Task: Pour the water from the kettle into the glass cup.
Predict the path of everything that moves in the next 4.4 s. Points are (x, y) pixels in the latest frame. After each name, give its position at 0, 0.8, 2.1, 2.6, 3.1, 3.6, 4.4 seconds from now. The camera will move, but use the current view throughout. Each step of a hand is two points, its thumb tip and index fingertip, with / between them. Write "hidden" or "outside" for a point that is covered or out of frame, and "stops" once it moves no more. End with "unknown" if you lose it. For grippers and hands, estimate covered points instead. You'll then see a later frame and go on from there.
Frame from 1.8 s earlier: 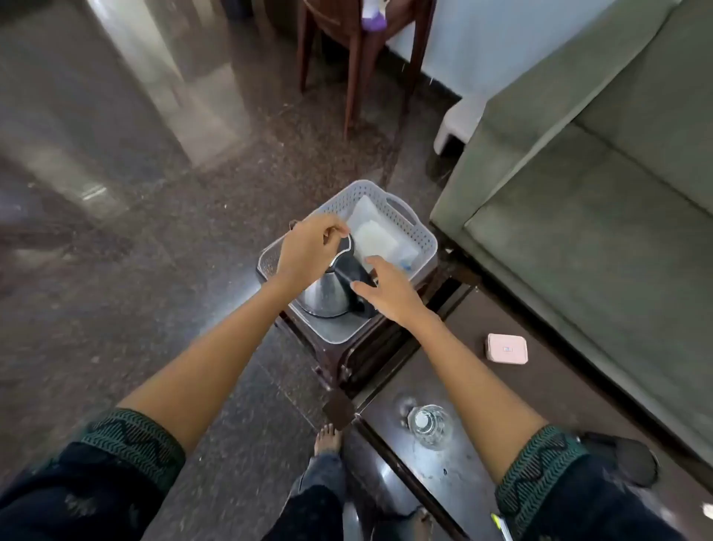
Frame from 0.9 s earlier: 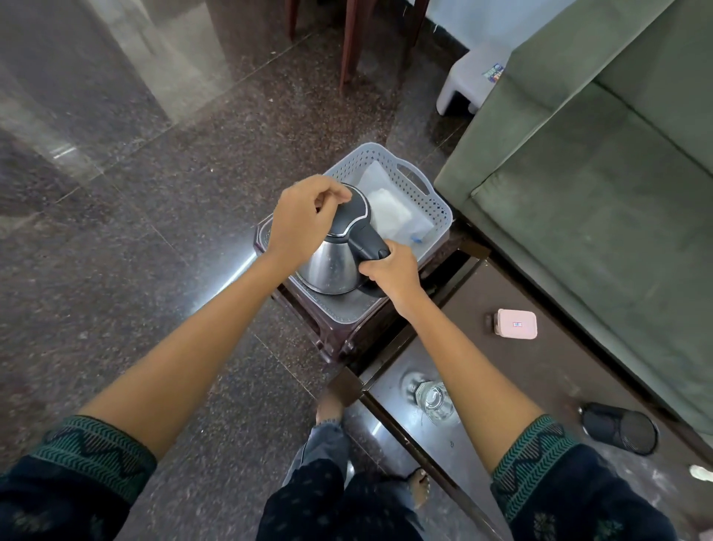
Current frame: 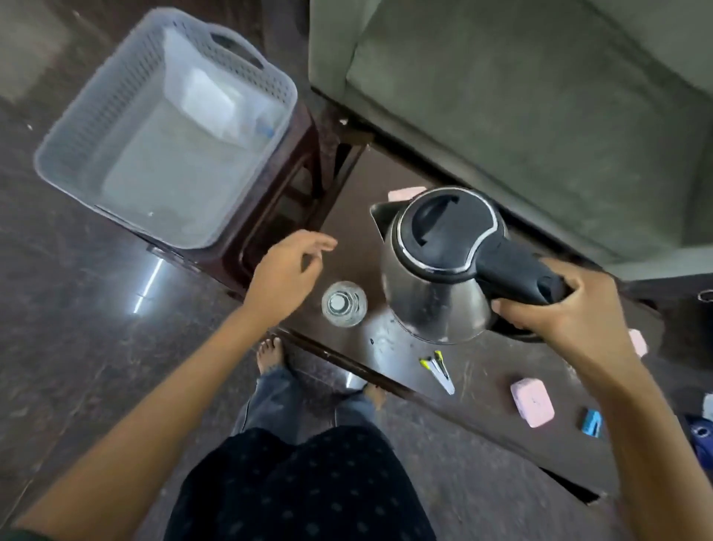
steel kettle with black lid and handle: (446, 268) (408, 335) (403, 338) (408, 342) stops
left hand: (314, 260)/(336, 245) (350, 331)/(339, 272) stops
right hand: (492, 311)/(505, 298) (427, 354)/(447, 355) (412, 346)/(438, 350) (415, 349)/(442, 354) (418, 348)/(440, 351) stops

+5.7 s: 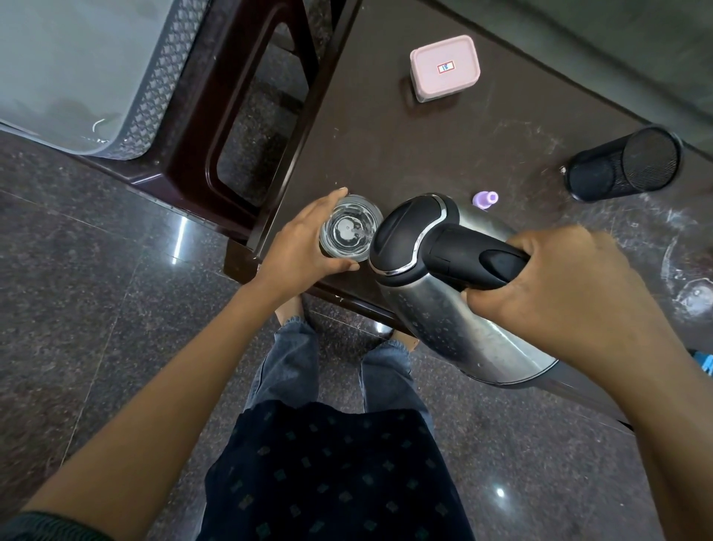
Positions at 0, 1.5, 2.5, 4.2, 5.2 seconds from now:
clear glass cup: (351, 228) (350, 228) (351, 227) (353, 227) (361, 243)
left hand: (357, 267)/(343, 190) (359, 267)/(345, 188) (359, 268)/(344, 189) (360, 266)/(343, 187) outside
right hand: (470, 293)/(507, 292) (467, 287)/(506, 286) (468, 288)/(510, 290) (461, 281)/(513, 282) outside

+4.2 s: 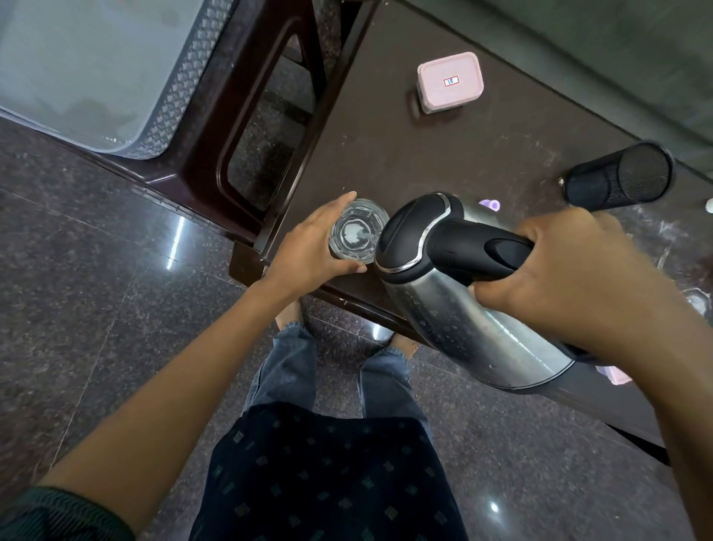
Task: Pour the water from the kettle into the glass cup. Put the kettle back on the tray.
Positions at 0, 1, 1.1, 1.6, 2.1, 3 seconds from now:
steel kettle with black lid and handle: (462, 288) (345, 96) (267, 41) (111, 27) (127, 56) (78, 63)
left hand: (367, 268)/(352, 191) outside outside outside outside unknown
right hand: (472, 279)/(523, 279) (319, 5)/outside outside outside outside outside

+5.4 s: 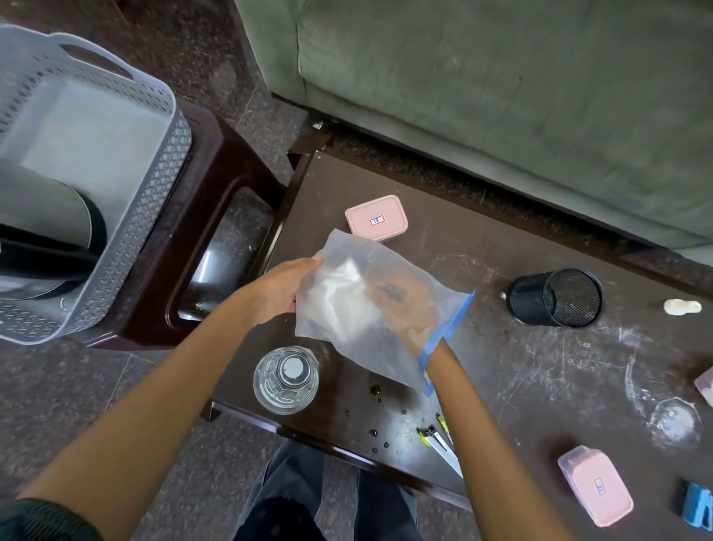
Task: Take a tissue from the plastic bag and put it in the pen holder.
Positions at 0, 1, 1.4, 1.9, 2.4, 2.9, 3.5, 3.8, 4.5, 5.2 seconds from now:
clear zip bag with blue seal: (377, 310) (399, 315) (355, 301) (370, 306) stops
white tissue: hidden (443, 324) (501, 339) (574, 381) (590, 367) (558, 371) (540, 347) (551, 343) (559, 379) (553, 384)
left hand: (322, 259)/(336, 270) (344, 299)/(341, 291) (300, 283)/(288, 272) (577, 431)/(584, 369) (568, 355)/(593, 370) (513, 333)/(528, 328) (518, 333)/(542, 342) (531, 345)/(556, 354) (570, 373)/(565, 370) (537, 378)/(558, 362)
right hand: (360, 274)/(368, 265) (473, 334)/(470, 311) (529, 351)/(531, 329) (592, 389)/(594, 369) (588, 374)/(600, 363) (583, 403)/(594, 381) (526, 371)/(536, 354) (545, 367)/(543, 371) (555, 358)/(563, 367) (579, 391)/(584, 336)

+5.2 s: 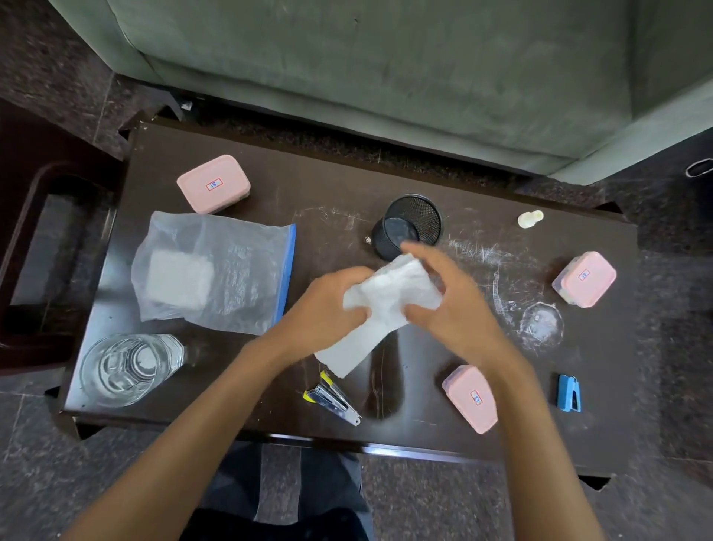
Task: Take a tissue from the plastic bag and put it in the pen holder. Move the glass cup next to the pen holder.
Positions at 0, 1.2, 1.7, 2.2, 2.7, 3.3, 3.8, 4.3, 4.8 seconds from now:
clear glass cup: (130, 367) (130, 367) (130, 367) (130, 367) (134, 365) (142, 368) (284, 345) (356, 272) (368, 267)
white tissue: (379, 307) (421, 211) (427, 210) (427, 210) (427, 210) (427, 210) (427, 210) (431, 212) (456, 264)
black mesh pen holder: (407, 226) (407, 226) (407, 226) (407, 226) (407, 226) (407, 226) (407, 226) (407, 236) (430, 284)
small purple bottle: (328, 295) (328, 295) (327, 295) (299, 220) (306, 229) stops
left hand: (372, 305)/(380, 284) (330, 233)/(350, 225) (283, 237)/(301, 229) (209, 230)/(226, 222) (167, 358)/(157, 326) (145, 413)/(157, 347) (288, 387)/(311, 315) (358, 298)/(376, 249) (370, 297)/(383, 222)
right hand: (406, 307)/(394, 252) (442, 209)/(448, 170) (343, 312)/(329, 287) (297, 224)/(301, 216) (295, 297)/(296, 259) (289, 322)/(286, 293) (389, 251)/(472, 227) (386, 242)/(438, 211) (410, 304)/(451, 263)

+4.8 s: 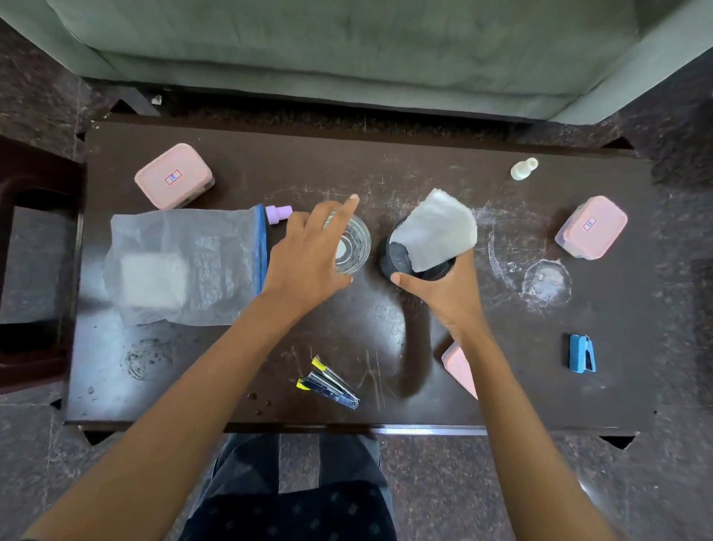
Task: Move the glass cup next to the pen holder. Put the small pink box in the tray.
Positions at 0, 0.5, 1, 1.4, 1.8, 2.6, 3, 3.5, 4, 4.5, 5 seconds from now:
white tissue: (437, 230) (425, 221) (423, 218) (423, 218) (423, 218) (423, 218) (423, 218) hidden hidden hidden hidden
small pink box: (174, 176) (174, 176) (174, 176) (176, 174) (179, 157) (225, 235) outside outside outside outside outside
small pink box: (460, 368) (460, 368) (460, 368) (460, 368) (460, 368) (443, 358) (38, 288) outside outside outside outside
left hand: (350, 276)/(351, 194) (356, 280)/(336, 218) (315, 253)/(293, 206) (192, 190)/(132, 137) (199, 189)/(153, 135) (245, 266)/(199, 195) outside outside outside outside outside
right hand: (392, 278)/(434, 229) (390, 275)/(429, 221) (390, 280)/(442, 231) (355, 334)/(391, 300) (380, 357)/(384, 330) (428, 388)/(463, 337) (39, 355)/(64, 243) outside outside outside outside

